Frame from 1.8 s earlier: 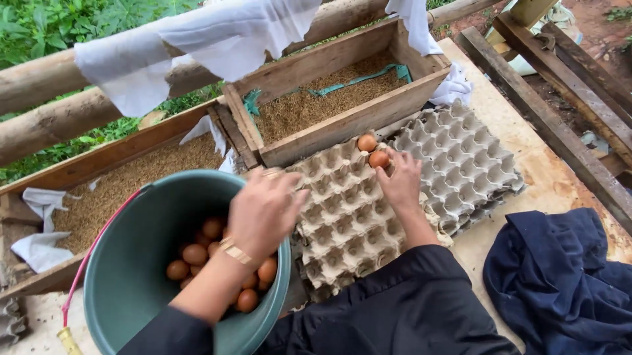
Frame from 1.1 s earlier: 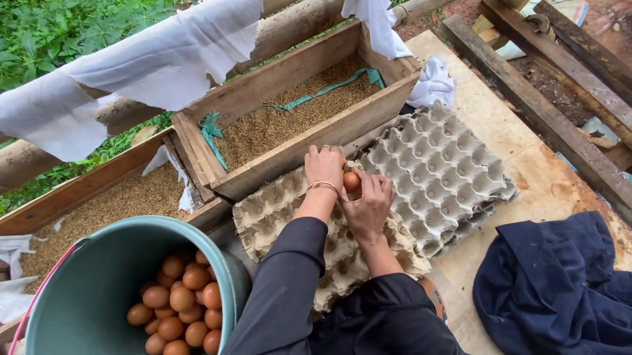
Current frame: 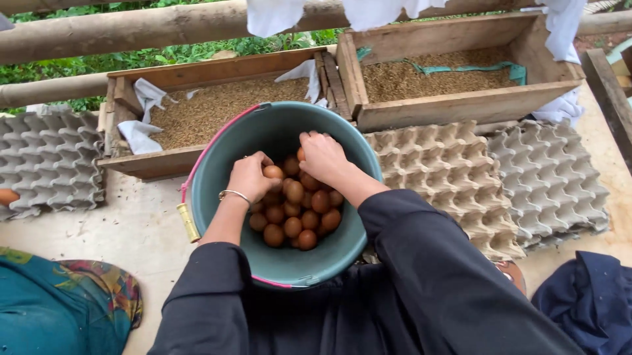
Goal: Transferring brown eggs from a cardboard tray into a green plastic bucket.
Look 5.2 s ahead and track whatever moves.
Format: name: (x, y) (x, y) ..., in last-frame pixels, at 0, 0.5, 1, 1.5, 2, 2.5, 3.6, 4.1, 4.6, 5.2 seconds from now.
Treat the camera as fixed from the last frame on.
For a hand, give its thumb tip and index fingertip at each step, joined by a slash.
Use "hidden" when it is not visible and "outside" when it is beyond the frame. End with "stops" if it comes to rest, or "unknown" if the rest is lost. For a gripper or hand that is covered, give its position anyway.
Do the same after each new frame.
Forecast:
tan cardboard egg tray: (441, 187) (441, 187) (441, 187) (441, 187) (441, 187) (505, 200) (557, 179) (570, 182) (547, 188) (547, 188)
left hand: (278, 185)/(270, 168) (273, 171)/(268, 155) (269, 163)/(270, 160) (340, 165)/(340, 155) (403, 223)/(389, 208) (472, 227)/(445, 209) (526, 233)/(519, 204) (482, 241)/(497, 227) (418, 241)/(419, 224) (406, 267)/(403, 248)
right hand: (305, 164)/(306, 146) (307, 156)/(305, 153) (296, 154)/(296, 150) (498, 241)/(494, 231) (504, 213)/(519, 203) (575, 217)/(582, 206) (609, 196)/outside (509, 206)/(514, 188) (506, 223)/(516, 208) (421, 266)/(422, 245)

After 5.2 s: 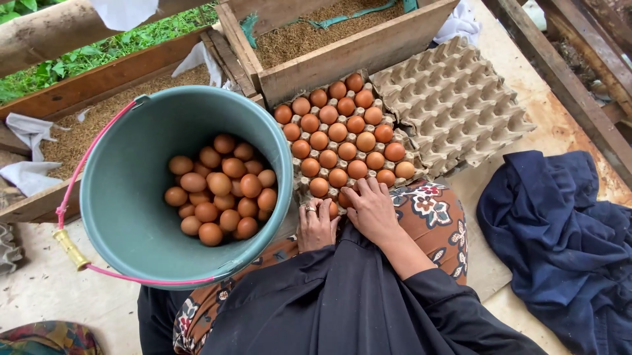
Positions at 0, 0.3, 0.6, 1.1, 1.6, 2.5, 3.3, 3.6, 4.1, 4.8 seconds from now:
brown egg: (330, 209) (344, 215) (258, 204) hidden hidden hidden hidden hidden hidden hidden
brown egg: (347, 197) (347, 189) (347, 178) hidden hidden hidden hidden hidden hidden hidden
brown egg: (319, 186) (319, 186) (319, 186) (319, 186) (319, 186) (319, 186) (321, 187) (344, 195) (174, 171) hidden
brown egg: (338, 177) (338, 177) (338, 177) (338, 177) (338, 177) (338, 177) (338, 177) (350, 167) (214, 154) hidden
left hand: (341, 217)/(330, 199) (354, 221)/(343, 206) (264, 216)/(250, 198) (201, 207)/(193, 198) (183, 194)/(181, 190) (294, 249)/(293, 235) (331, 196)/(320, 178) (350, 206)/(334, 188) (176, 190)/(149, 169) (182, 208)/(181, 207)
right hand: (351, 211)/(345, 190) (350, 209)/(340, 193) (334, 201)/(333, 168) (210, 199)/(204, 179) (195, 189)/(193, 184) (354, 172)/(351, 164) (343, 190)/(341, 169) (343, 183)/(354, 158) (204, 176)/(190, 148) (199, 219)/(203, 205)

